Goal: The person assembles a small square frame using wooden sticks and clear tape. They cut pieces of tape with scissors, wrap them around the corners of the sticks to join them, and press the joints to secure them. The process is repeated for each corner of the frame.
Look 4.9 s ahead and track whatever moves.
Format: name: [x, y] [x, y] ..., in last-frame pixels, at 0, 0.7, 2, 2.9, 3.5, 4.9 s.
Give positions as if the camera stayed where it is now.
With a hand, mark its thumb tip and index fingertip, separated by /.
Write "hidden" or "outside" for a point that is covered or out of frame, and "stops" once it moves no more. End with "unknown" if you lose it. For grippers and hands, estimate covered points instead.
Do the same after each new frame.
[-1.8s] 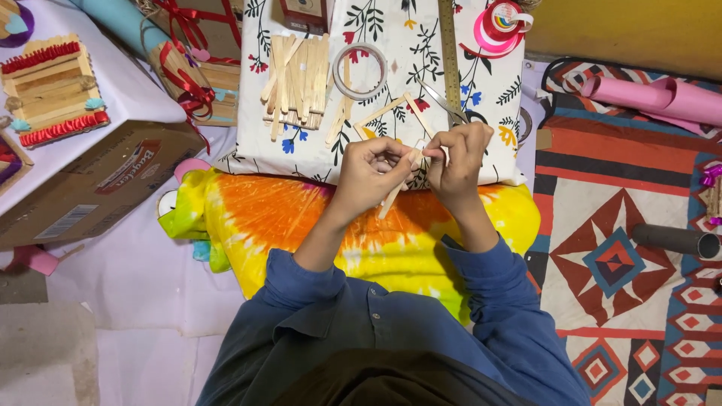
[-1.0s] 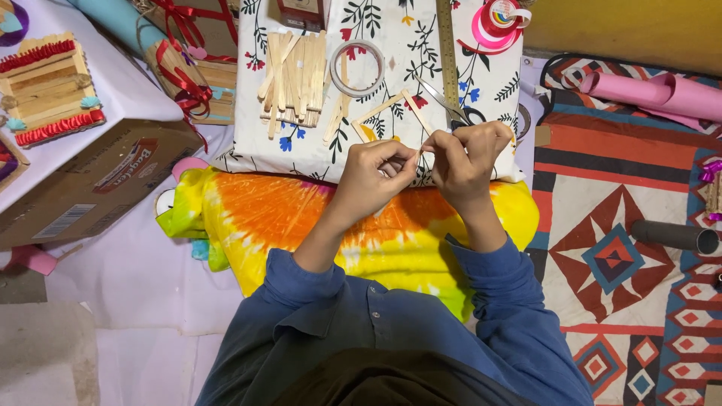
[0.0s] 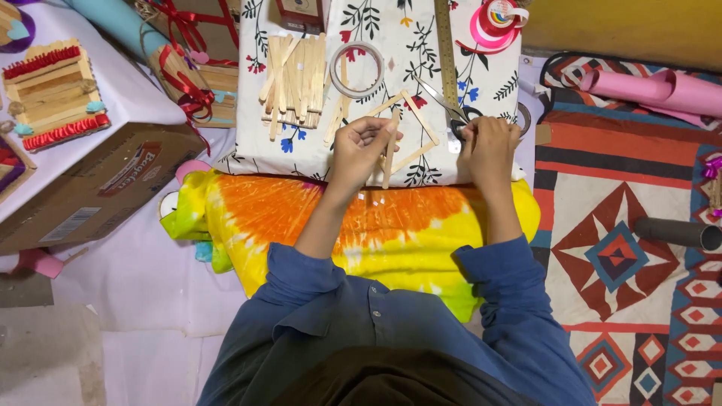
wooden stick frame: [397, 132] [396, 128] [385, 120] [380, 107] [386, 125] [393, 109]
wooden craft stick: [391, 147] [427, 126] [419, 114] [442, 103] [422, 105] [413, 79]
left hand: [391, 128]/[393, 124] [397, 99]/[395, 86] [375, 97]/[367, 64] [391, 72]/[398, 67] [398, 81]/[404, 87] [384, 53]/[394, 61]
right hand: [467, 128]/[469, 130] [428, 111]/[425, 111] [416, 107]/[413, 105] [441, 94]/[441, 89] [419, 99]/[420, 96] [439, 106]/[442, 94]

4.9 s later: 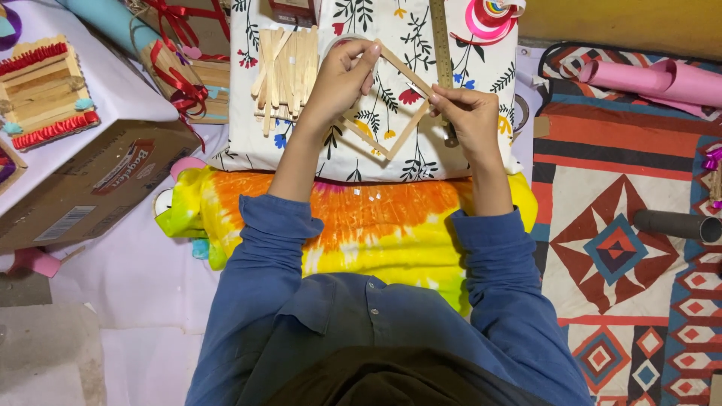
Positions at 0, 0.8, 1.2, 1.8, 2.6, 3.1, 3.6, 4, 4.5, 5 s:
wooden stick frame: [386, 104] [393, 114] [397, 122] [391, 135] [397, 134] stops
wooden craft stick: [406, 72] [405, 79] [401, 88] [386, 105] [390, 104] stops
roll of white tape: [349, 62] [349, 62] [349, 62] [349, 62] [387, 117] [385, 139] [372, 116] stops
black-handled scissors: [450, 113] [450, 113] [450, 113] [450, 113] [450, 113] [450, 113] [450, 113] [451, 113] [428, 131] [423, 135]
left hand: [376, 46]/[387, 54] [371, 68]/[381, 63] [371, 84]/[370, 88] [320, 135]/[318, 123] [365, 120]/[375, 117] [389, 153]/[400, 142] [381, 134]/[376, 112] [385, 133]/[385, 109] [382, 133]/[382, 110] [384, 136]/[374, 101]
right hand: [433, 100]/[436, 88] [437, 91]/[434, 88] [432, 85]/[430, 88] [397, 94]/[395, 88] [399, 126]/[400, 101] [402, 126]/[394, 117] [438, 110]/[439, 72] [467, 130]/[473, 122] [442, 161]/[450, 144] [444, 158]/[451, 144]

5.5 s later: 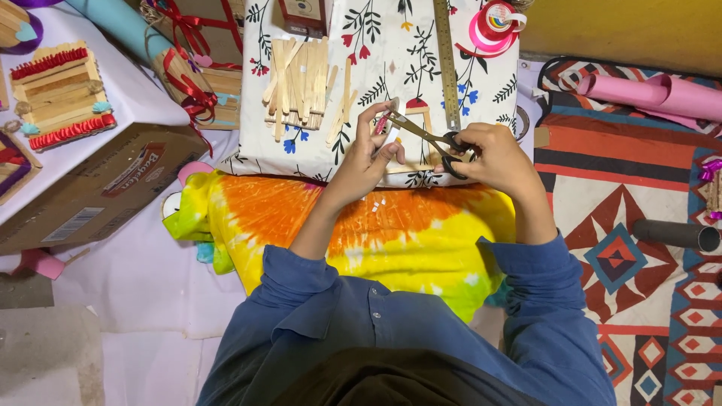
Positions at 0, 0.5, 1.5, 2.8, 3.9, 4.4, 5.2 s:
roll of white tape: [389, 124] [392, 123] [395, 118] [380, 73] stops
black-handled scissors: [432, 139] [437, 136] [443, 128] [453, 128] [461, 117] stops
left hand: [396, 139]/[389, 99] [400, 135]/[392, 93] [402, 132]/[395, 88] [407, 121]/[409, 116] [392, 160]/[395, 142] [383, 158]/[385, 135] [287, 52]/[280, 44]
right hand: [450, 161]/[457, 149] [454, 157]/[461, 147] [458, 145]/[466, 139] [473, 141]/[476, 129] [402, 140]/[400, 130] [388, 138]/[391, 124] [406, 134]/[410, 115]

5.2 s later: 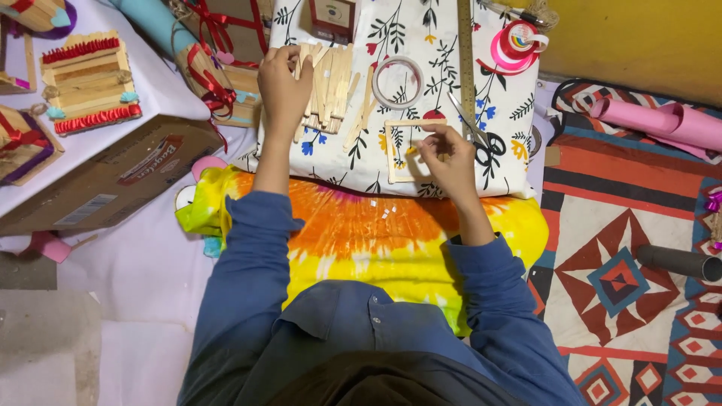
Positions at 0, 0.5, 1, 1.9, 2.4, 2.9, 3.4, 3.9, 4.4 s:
wooden craft stick: hidden hidden hidden [319, 89] [417, 140] [427, 152] [438, 142] [436, 136] [443, 134]
left hand: [307, 62]/[300, 55] [304, 58]/[302, 54] [308, 57]/[308, 50] [318, 76]/[315, 62] [410, 122]/[407, 115] [424, 140]/[426, 132] [416, 135]/[420, 140] [411, 140]/[418, 137] [412, 144]/[419, 142]
right hand: [417, 147]/[422, 129] [425, 143]/[426, 130] [421, 143]/[419, 130] [349, 113]/[358, 73] [436, 140]/[449, 115] [449, 142]/[456, 129] [457, 143]/[470, 124] [429, 143]/[428, 143] [427, 142]/[428, 143]

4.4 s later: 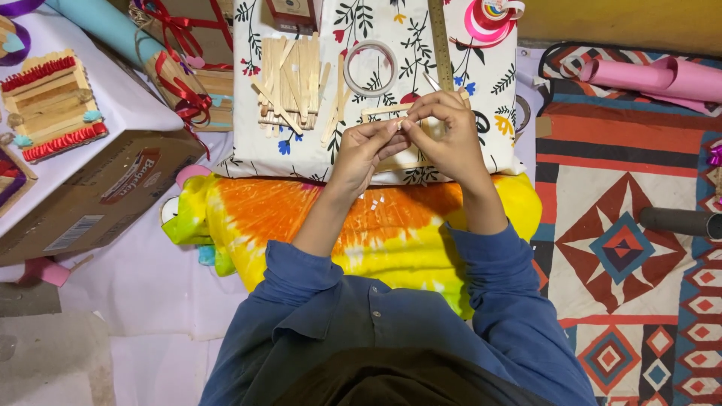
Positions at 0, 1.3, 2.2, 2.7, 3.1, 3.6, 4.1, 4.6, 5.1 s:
wooden craft stick: [422, 113] [392, 131] [374, 133] [383, 129] [391, 131] stops
roll of white tape: [370, 68] [370, 68] [370, 68] [370, 68] [375, 63] [391, 95] [393, 102] [393, 107] [395, 107]
black-handled scissors: [456, 107] [456, 107] [456, 107] [456, 107] [456, 107] [456, 107] [457, 109] [457, 107] [449, 127]
left hand: [392, 126]/[400, 122] [376, 128]/[382, 125] [347, 121]/[357, 129] [366, 93]/[369, 87] [389, 84]/[384, 81] [407, 124]/[395, 111] [403, 127]/[396, 104] [396, 126]/[391, 99] [400, 136]/[395, 103]
right hand: [406, 123]/[407, 124] [389, 128]/[395, 117] [396, 141]/[392, 138] [404, 134]/[403, 133] [414, 109]/[421, 99] [411, 105]/[411, 101] [451, 114]/[452, 101] [478, 128]/[484, 119] [470, 156]/[477, 129]

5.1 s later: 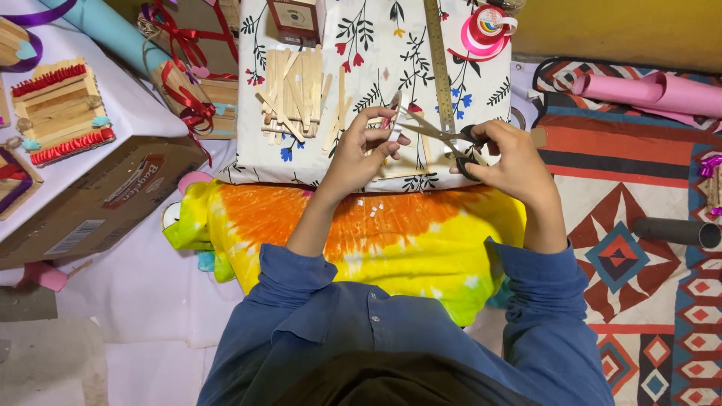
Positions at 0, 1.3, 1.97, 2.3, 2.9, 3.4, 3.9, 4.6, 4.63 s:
roll of white tape: [393, 117] [396, 119] [366, 77] [369, 83] stops
black-handled scissors: [444, 136] [444, 137] [459, 121] [449, 128] [447, 127] [439, 120] [433, 126] [443, 126] [443, 126]
left hand: [398, 145]/[392, 114] [404, 147]/[402, 113] [378, 105]/[382, 83] [403, 121]/[409, 116] [390, 109]/[397, 105] [388, 120]/[394, 115] [391, 132]/[399, 128] [402, 142]/[413, 140] [402, 141]/[413, 140]
right hand: [466, 164]/[472, 138] [466, 157]/[470, 138] [477, 145]/[486, 124] [468, 148]/[475, 131] [460, 147]/[473, 139] [444, 139]/[456, 136] [437, 146]/[448, 148] [422, 143]/[423, 137] [422, 143]/[423, 138]

